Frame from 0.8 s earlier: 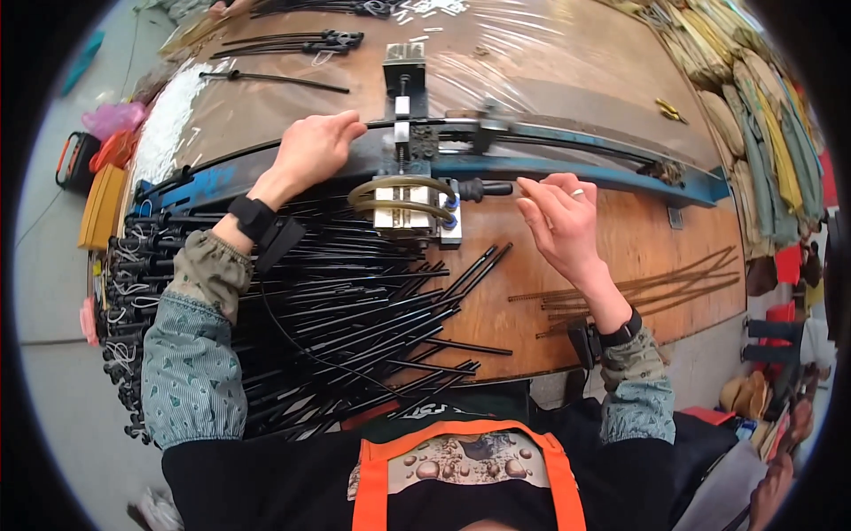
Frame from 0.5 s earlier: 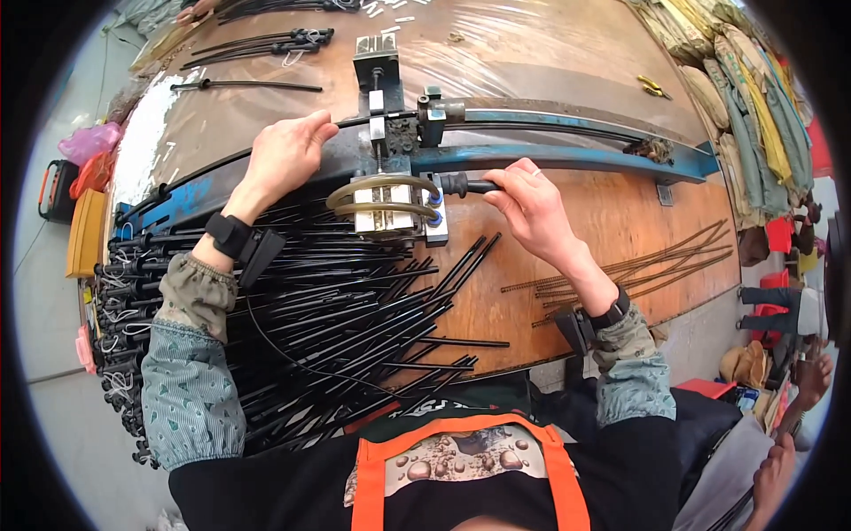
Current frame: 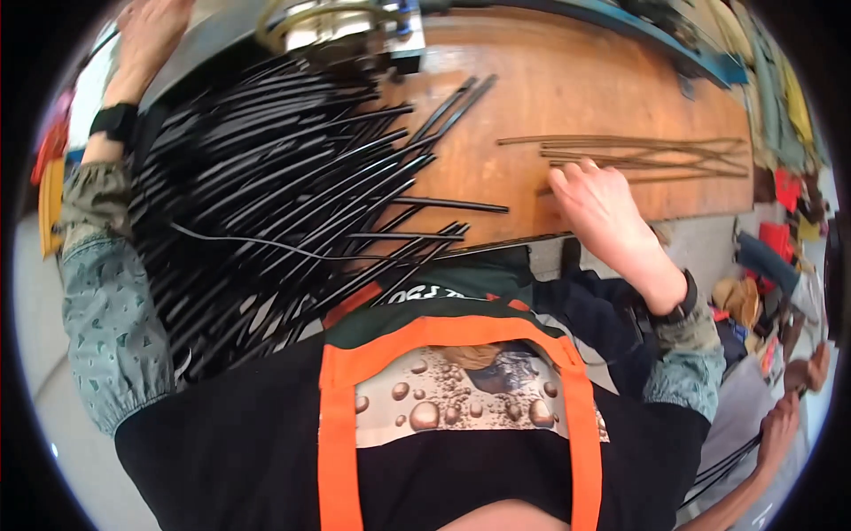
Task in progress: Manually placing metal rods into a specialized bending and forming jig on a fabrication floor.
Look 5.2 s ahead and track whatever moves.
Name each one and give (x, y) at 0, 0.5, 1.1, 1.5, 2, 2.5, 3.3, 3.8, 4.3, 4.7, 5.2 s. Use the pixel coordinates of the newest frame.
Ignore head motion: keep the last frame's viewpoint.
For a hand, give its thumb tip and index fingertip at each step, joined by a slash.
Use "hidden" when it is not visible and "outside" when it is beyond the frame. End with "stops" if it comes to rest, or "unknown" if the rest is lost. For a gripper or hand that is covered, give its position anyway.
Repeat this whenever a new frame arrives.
black rod with end fitting: hidden (280, 322) (319, 273) (362, 249) (422, 4) (282, 0) (150, 95) hidden hidden hidden (127, 68)
long thin coil spring: (638, 179) (640, 179) (632, 176) (673, 195) (715, 165) (678, 112) (536, 13) outside hidden outside outside
left hand: outside (350, 289)/(342, 290) (399, 242)/(410, 223) (440, 232)/(448, 219) (453, 26)/(515, 12) (366, 9)/outside (197, 76)/(213, 23) unknown
right hand: (572, 198)/(567, 189) (561, 174)/(555, 168) (512, 189)/(509, 174) (528, 206)/(524, 172) (583, 86)/(608, 44) (574, 49)/(584, 19) (505, 12)/outside outside outside outside outside

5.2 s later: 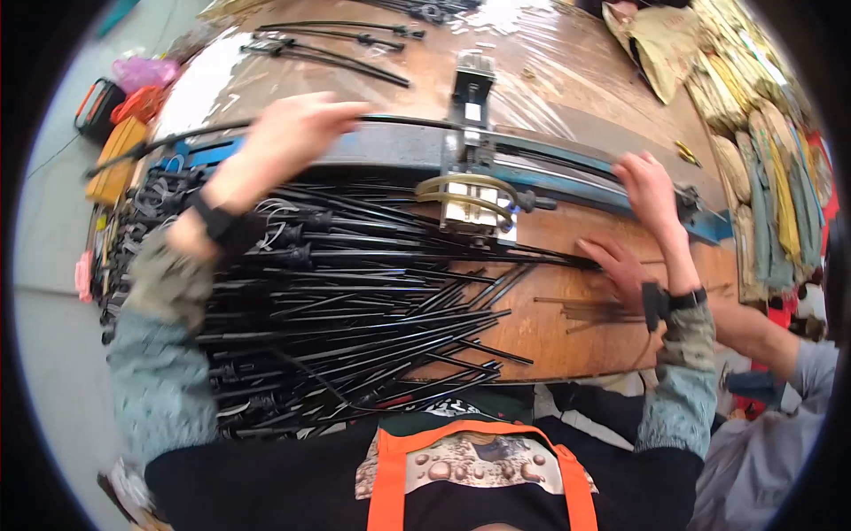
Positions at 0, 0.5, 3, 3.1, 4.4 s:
black rod with end fitting: (293, 119) (357, 117) hidden hidden hidden
black rod with end fitting: hidden hidden (418, 250) (430, 248) (166, 280)
long thin coil spring: hidden hidden (646, 284) (649, 283) (607, 247)
left hand: (346, 125)/(364, 109) (440, 132)/(426, 130) (501, 283)/(474, 270) (513, 285)/(488, 271) (152, 313)/(151, 283)
right hand: (620, 169)/(623, 169) (609, 168)/(614, 172) (689, 301)/(690, 289) (698, 306)/(700, 293) (610, 278)/(610, 248)

